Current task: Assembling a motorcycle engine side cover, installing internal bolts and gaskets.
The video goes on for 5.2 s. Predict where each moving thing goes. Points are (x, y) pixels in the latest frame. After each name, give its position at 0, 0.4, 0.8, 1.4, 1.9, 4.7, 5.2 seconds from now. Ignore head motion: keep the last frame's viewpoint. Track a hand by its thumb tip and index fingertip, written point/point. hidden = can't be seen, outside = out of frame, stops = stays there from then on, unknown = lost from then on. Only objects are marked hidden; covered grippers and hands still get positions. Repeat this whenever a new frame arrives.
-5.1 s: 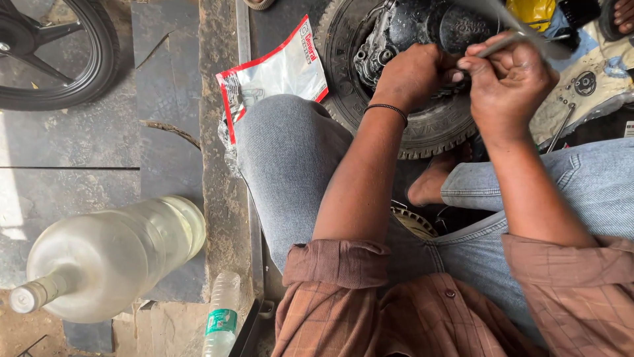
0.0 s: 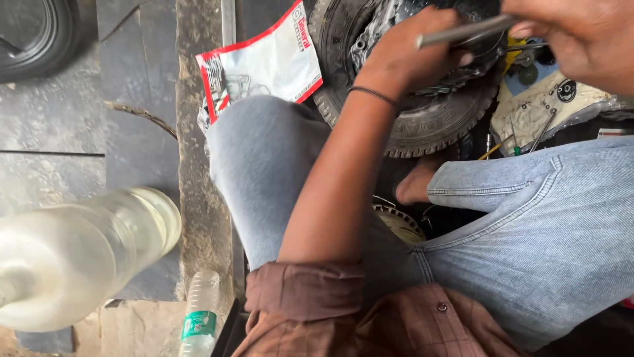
metal T-handle socket wrench: (485, 30) (471, 62) (486, 47) (491, 34) (456, 41) (443, 61) (430, 43)
left hand: (469, 56)/(464, 36) (450, 68)/(449, 57) (453, 73)/(456, 57) (452, 67)/(446, 58) (420, 76)/(424, 69) (450, 68)/(460, 44) (459, 61)/(434, 22)
right hand: (519, 16)/(501, 16) (514, 48)/(489, 39) (507, 53)/(509, 31) (512, 38)/(535, 22) (485, 23)/outside unknown

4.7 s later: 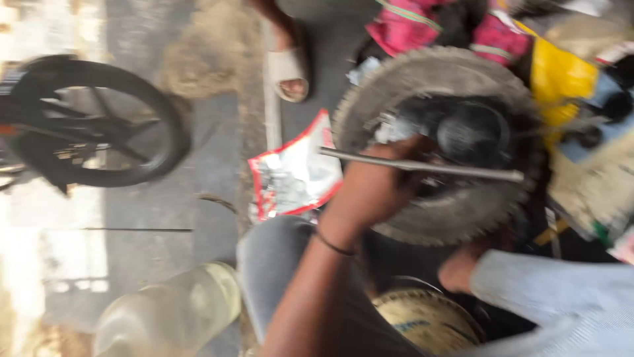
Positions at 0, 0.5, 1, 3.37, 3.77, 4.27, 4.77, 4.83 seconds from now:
metal T-handle socket wrench: (418, 166) (391, 160) (415, 151) (404, 199) (423, 212) (423, 204) (423, 198) (422, 193)
left hand: (426, 172)/(433, 149) (418, 179)/(399, 135) (415, 160)/(432, 135) (413, 177)/(438, 199) (381, 178)/(424, 166) (421, 167)/(433, 178) (418, 164)/(427, 165) (417, 157)/(433, 169)

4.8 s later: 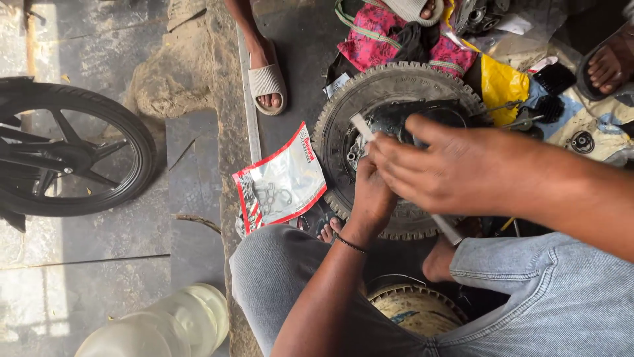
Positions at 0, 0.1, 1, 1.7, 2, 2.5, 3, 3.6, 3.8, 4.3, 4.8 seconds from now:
metal T-handle socket wrench: (404, 178) (402, 176) (397, 185) (405, 188) (394, 177) (391, 184) (404, 192) (403, 172) (401, 176) (399, 170) (413, 170)
left hand: (396, 153)/(404, 154) (395, 147)/(409, 158) (396, 142)/(410, 157) (390, 139)/(409, 168) (403, 149)/(410, 167) (400, 154)/(408, 166) (393, 147)/(406, 170) (406, 139)/(424, 150) (399, 134)/(415, 154) (403, 137)/(417, 152) (412, 132)/(427, 151)
right hand: (429, 187)/(379, 168) (421, 197)/(401, 162) (412, 194)/(437, 175) (423, 195)/(429, 186) (399, 190)/(432, 191) (397, 193)/(426, 191) (404, 201)/(439, 195) (433, 183)/(386, 173) (446, 158)/(434, 137) (408, 185)/(431, 161) (439, 174)/(425, 145)

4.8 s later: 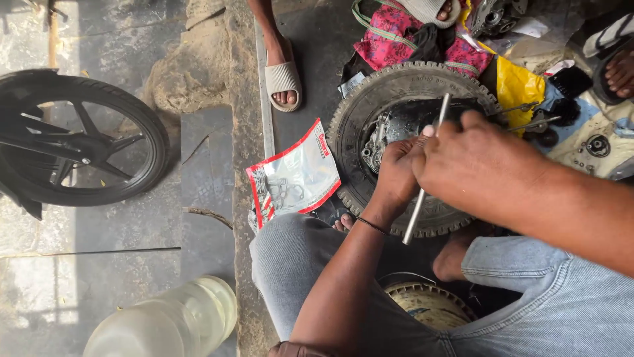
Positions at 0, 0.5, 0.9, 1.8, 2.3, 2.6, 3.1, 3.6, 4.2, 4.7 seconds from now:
metal T-handle socket wrench: (426, 171) (412, 172) (423, 161) (494, 168) (441, 146) (425, 145) (416, 143) (412, 115) (400, 111) (401, 115)
left hand: (425, 134)/(439, 153) (428, 135)/(437, 153) (422, 124)/(422, 144) (366, 171)/(372, 171) (391, 165)/(374, 142) (389, 153)/(381, 144) (390, 154)/(381, 145) (421, 125)/(411, 124) (408, 120)/(398, 100) (408, 118)/(399, 102)
right hand: (452, 174)/(439, 145) (415, 188)/(436, 168) (447, 168)/(441, 154) (503, 178)/(509, 161) (440, 147)/(444, 137) (435, 143)/(423, 132) (443, 133)/(411, 121) (434, 109)/(383, 95) (419, 134)/(473, 139) (425, 123)/(389, 102)

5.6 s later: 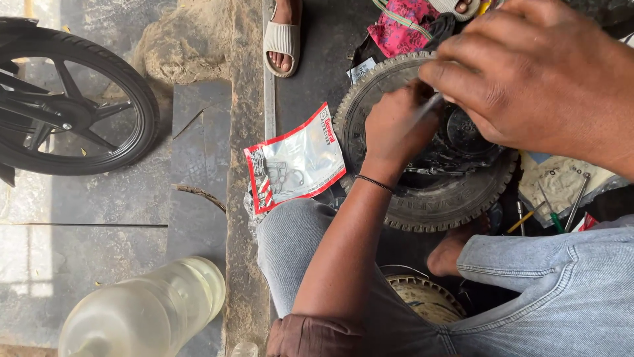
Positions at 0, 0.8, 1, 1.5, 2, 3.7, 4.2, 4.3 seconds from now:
metal T-handle socket wrench: (438, 98) (439, 102) (441, 103) (440, 105) (429, 100) (425, 119) (486, 113) (489, 83)
left hand: (444, 99)/(430, 91) (436, 102)/(431, 99) (446, 114)/(431, 108) (433, 112)/(425, 107) (430, 111)/(420, 108) (411, 134)/(415, 125) (395, 125)/(401, 119) (407, 103)/(411, 102)
right hand: (458, 94)/(429, 67) (428, 99)/(444, 88) (455, 111)/(427, 86) (436, 111)/(475, 105) (440, 130)/(480, 107) (433, 122)/(434, 99) (508, 141)/(508, 114) (499, 126)/(501, 104)

